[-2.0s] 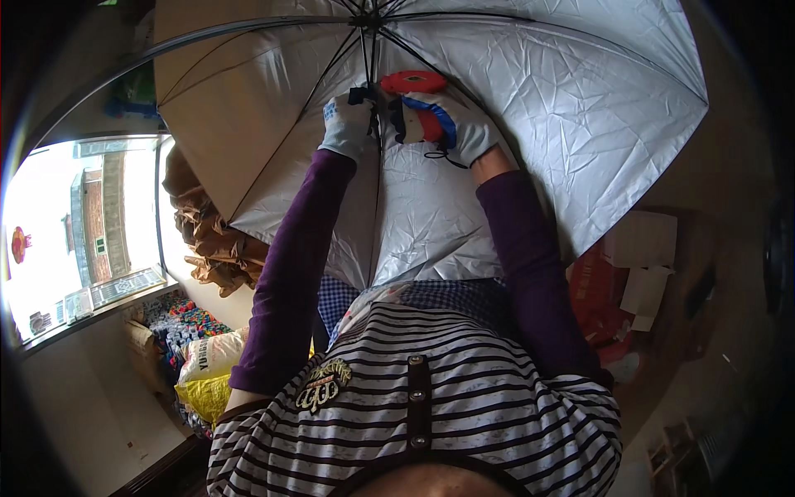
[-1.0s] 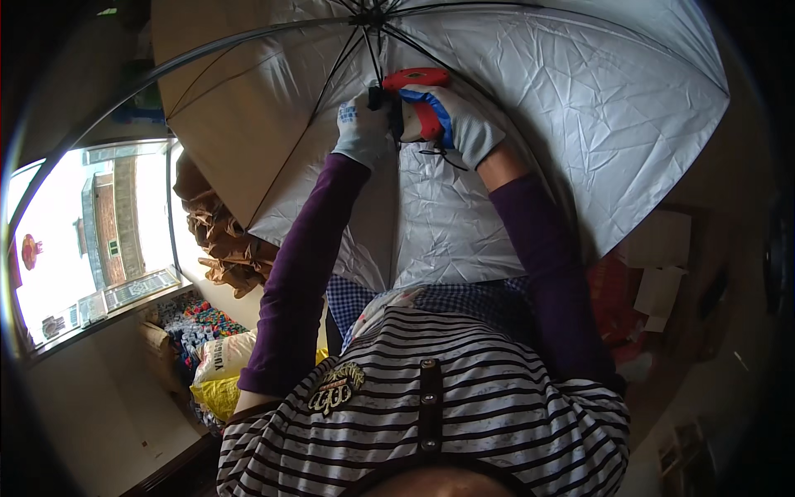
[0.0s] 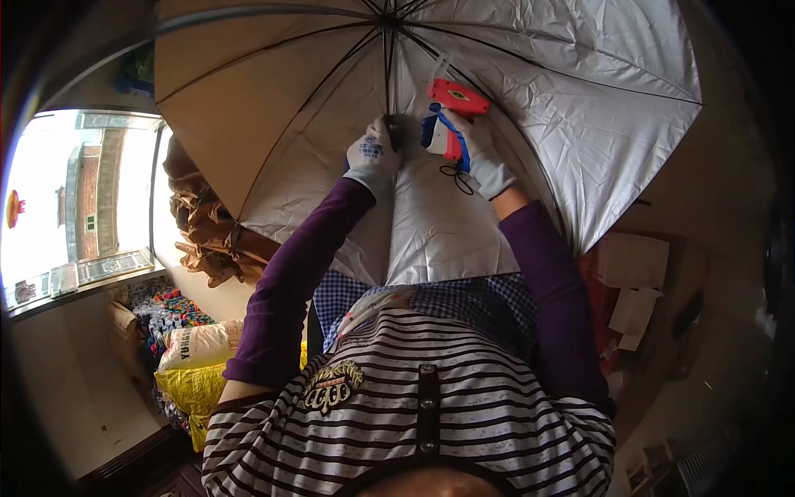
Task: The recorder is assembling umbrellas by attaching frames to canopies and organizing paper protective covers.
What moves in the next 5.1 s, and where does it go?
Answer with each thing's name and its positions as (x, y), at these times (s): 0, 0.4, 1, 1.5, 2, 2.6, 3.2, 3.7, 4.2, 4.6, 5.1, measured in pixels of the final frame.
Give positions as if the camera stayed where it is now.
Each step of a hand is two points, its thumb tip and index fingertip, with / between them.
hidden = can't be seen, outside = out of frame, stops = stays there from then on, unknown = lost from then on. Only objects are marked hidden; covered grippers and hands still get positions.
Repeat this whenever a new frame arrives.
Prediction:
open silver-lined umbrella: (404, 68) (411, 63) (417, 65) (413, 64) (414, 64) (406, 44) (416, 85) (417, 76) (417, 67) stops
red tagging gun with yellowish label: (457, 101) (432, 93) (437, 103) (435, 98) (429, 93) (423, 98) (477, 124) (495, 116) (444, 98) (429, 96) (432, 104)
left hand: (405, 147)/(381, 114) (392, 104)/(387, 96) (394, 101)/(392, 97) (388, 100)/(391, 101) (391, 99)/(394, 101) (358, 74)/(351, 67) (409, 153)/(386, 127) (407, 137)/(391, 123) (401, 122)/(394, 117) (394, 113)/(389, 105) (396, 105)/(393, 104)
right hand: (446, 110)/(448, 101) (417, 98)/(415, 103) (426, 109)/(417, 105) (430, 105)/(417, 111) (419, 105)/(409, 99) (410, 101)/(398, 103) (461, 128)/(453, 120) (483, 115)/(484, 108) (428, 107)/(429, 104) (414, 103)/(414, 107) (416, 109)/(410, 110)

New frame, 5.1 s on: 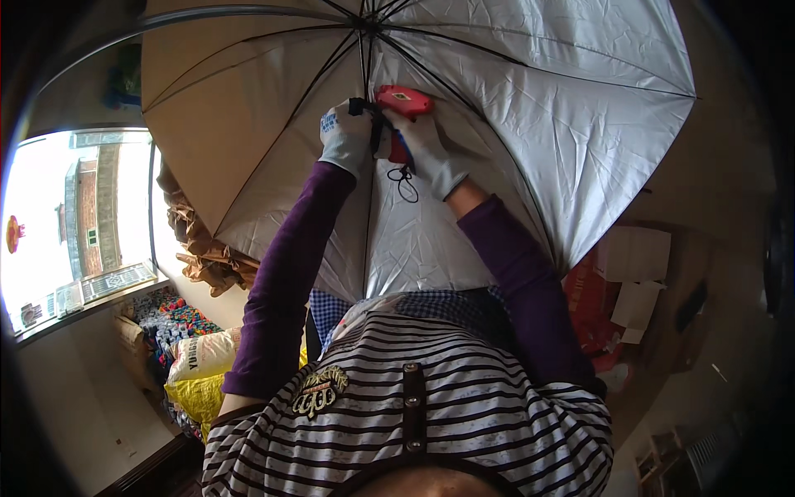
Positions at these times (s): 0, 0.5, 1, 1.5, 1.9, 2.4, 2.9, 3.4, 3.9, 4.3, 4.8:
open silver-lined umbrella: (389, 68) (388, 69) (387, 69) (383, 68) (389, 67) (379, 49) (394, 90) (396, 77) (392, 81) (392, 69) (388, 75)
red tagging gun with yellowish label: (404, 104) (413, 100) (408, 99) (404, 99) (403, 98) (373, 106) (463, 124) (511, 106) (452, 116) (412, 102) (396, 115)
left hand: (367, 110)/(364, 108) (366, 108)/(363, 112) (363, 111)/(360, 114) (365, 112)/(362, 118) (373, 112)/(365, 115) (319, 77)/(310, 71) (381, 157)/(353, 130) (390, 142)/(375, 133) (372, 139)/(360, 134) (371, 113)/(363, 108) (365, 118)/(361, 114)
right hand: (388, 112)/(383, 113) (413, 125)/(405, 107) (404, 99)/(391, 105) (397, 96)/(384, 100) (388, 100)/(380, 107) (371, 106)/(352, 108) (440, 132)/(435, 121) (489, 103)/(493, 96) (436, 126)/(437, 117) (392, 112)/(393, 114) (382, 128)/(385, 135)

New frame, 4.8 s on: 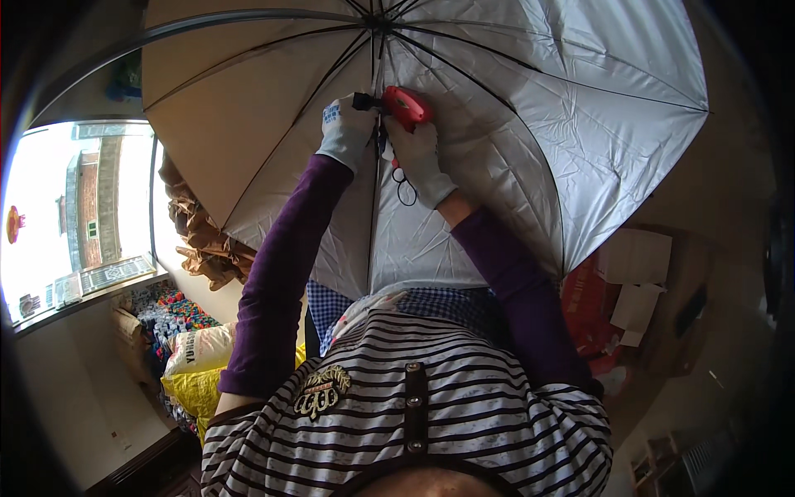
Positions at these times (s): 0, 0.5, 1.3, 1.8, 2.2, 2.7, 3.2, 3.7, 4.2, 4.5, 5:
open silver-lined umbrella: (397, 68) (397, 69) (397, 66) (398, 66) (397, 70) (396, 70) (392, 90) (393, 95) (373, 94) (373, 93) (366, 89)
red tagging gun with yellowish label: (405, 108) (408, 111) (418, 100) (419, 103) (416, 104) (410, 103) (449, 169) (622, 326) (572, 316) (563, 306) hidden
red tagging gun with white-blue label: hidden hidden hidden hidden hidden hidden hidden hidden hidden (573, 361) (592, 355)
left hand: (373, 110)/(369, 106) (373, 112)/(370, 106) (371, 107)/(369, 111) (369, 110)/(369, 111) (376, 112)/(373, 114) (379, 116)/(374, 117) (381, 117)/(380, 116) (400, 166)/(382, 148) (387, 154)/(374, 141) (387, 155)/(377, 140) (392, 160)/(379, 147)
right hand: (391, 120)/(393, 127) (390, 122)/(394, 132) (423, 106)/(405, 106) (416, 106)/(399, 111) (417, 101)/(398, 107) (394, 109)/(389, 108) (448, 175)/(434, 178) (624, 336)/(615, 328) (566, 313)/(578, 309) (554, 312)/(580, 308) (576, 321)/(597, 326)

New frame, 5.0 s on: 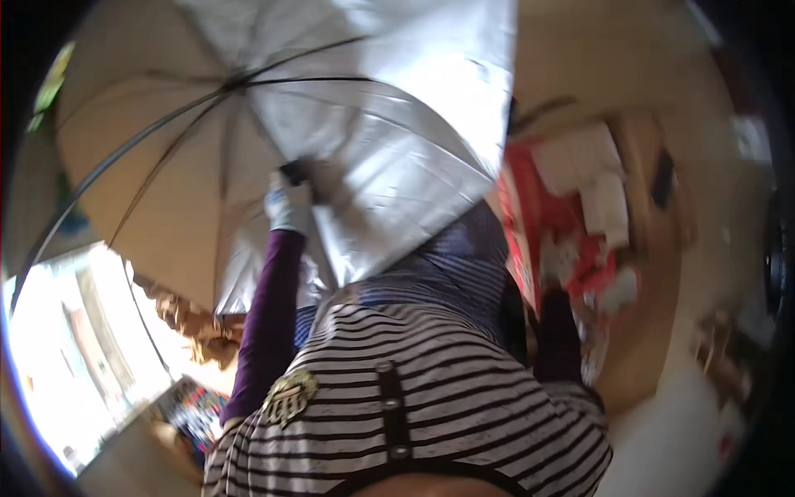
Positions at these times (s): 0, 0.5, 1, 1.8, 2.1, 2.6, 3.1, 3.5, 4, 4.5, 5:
open silver-lined umbrella: (267, 124) (286, 111) (293, 111) (289, 123) (298, 118) (303, 121) (302, 111) (300, 113) (299, 115) (293, 116) (279, 108)
red tagging gun with white-blue label: (586, 267) (603, 238) (627, 188) (318, 149) (311, 173) (313, 173) (322, 169) (319, 169) (318, 171) (319, 169) (294, 131)
left hand: (314, 174)/(300, 167) (314, 173)/(296, 169) (316, 166)/(302, 163) (290, 139)/(288, 145) (298, 140)/(292, 144) (297, 148)/(292, 146) (294, 149)/(293, 153) (293, 146)/(292, 151) (288, 143)/(292, 147) (288, 144)/(292, 149) (239, 142)/(233, 135)
right hand: (560, 245)/(583, 241) (571, 257)/(579, 265) (594, 180)/(598, 162) (319, 160)/(323, 162) (311, 180)/(315, 186) (314, 183)/(316, 186) (320, 174)/(316, 176) (320, 174)/(308, 181) (321, 178)/(311, 180) (320, 176)/(314, 179) (298, 144)/(296, 146)

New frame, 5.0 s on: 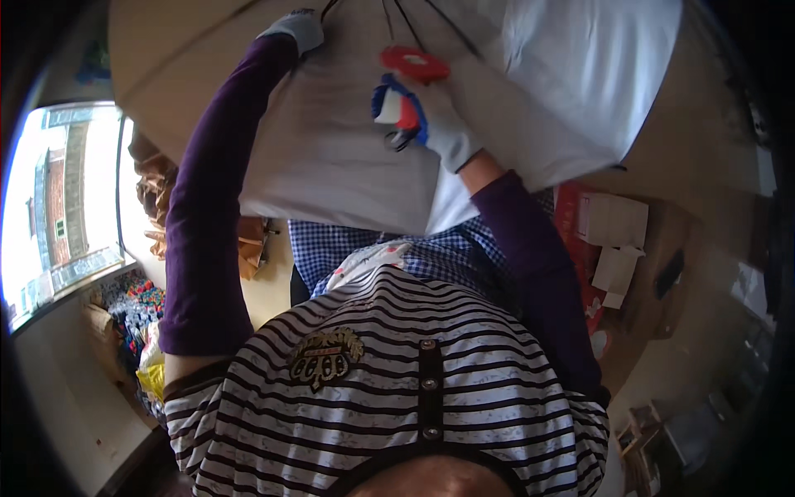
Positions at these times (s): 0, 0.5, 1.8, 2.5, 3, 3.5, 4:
open silver-lined umbrella: (379, 37) (404, 56) (415, 61) (417, 54) (415, 54) (412, 61) (415, 54)
red tagging gun with white-blue label: (412, 68) (459, 83) (416, 117) (423, 111) (419, 105) (411, 114) (421, 112)
left hand: (321, 48)/(317, 39) (392, 71)/(357, 48) (403, 73)/(391, 73) (392, 67)/(386, 67) (389, 71)/(378, 75) (393, 70)/(381, 76) (388, 76)/(380, 80)
right hand: (399, 81)/(391, 82) (443, 92)/(445, 84) (396, 127)/(399, 130) (409, 117)/(400, 122) (398, 114)/(398, 114) (398, 122)/(398, 124) (410, 117)/(397, 121)

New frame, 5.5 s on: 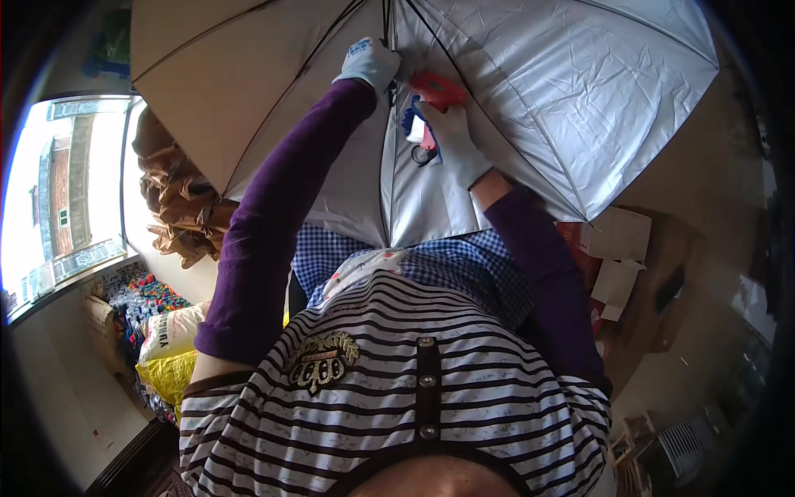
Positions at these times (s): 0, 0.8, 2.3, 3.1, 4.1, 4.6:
red tagging gun with white-blue label: (436, 92) (424, 112) (459, 85) (430, 115) (435, 111) (447, 78)
left hand: (399, 53)/(381, 56) (395, 80)/(387, 81) (377, 44)/(355, 39) (408, 63)/(399, 78) (404, 70)/(403, 78) (352, 35)/(334, 26)
right hand: (418, 107)/(419, 102) (407, 123)/(409, 127) (436, 94)/(436, 87) (413, 125)/(414, 136) (426, 116)/(415, 117) (435, 88)/(437, 83)

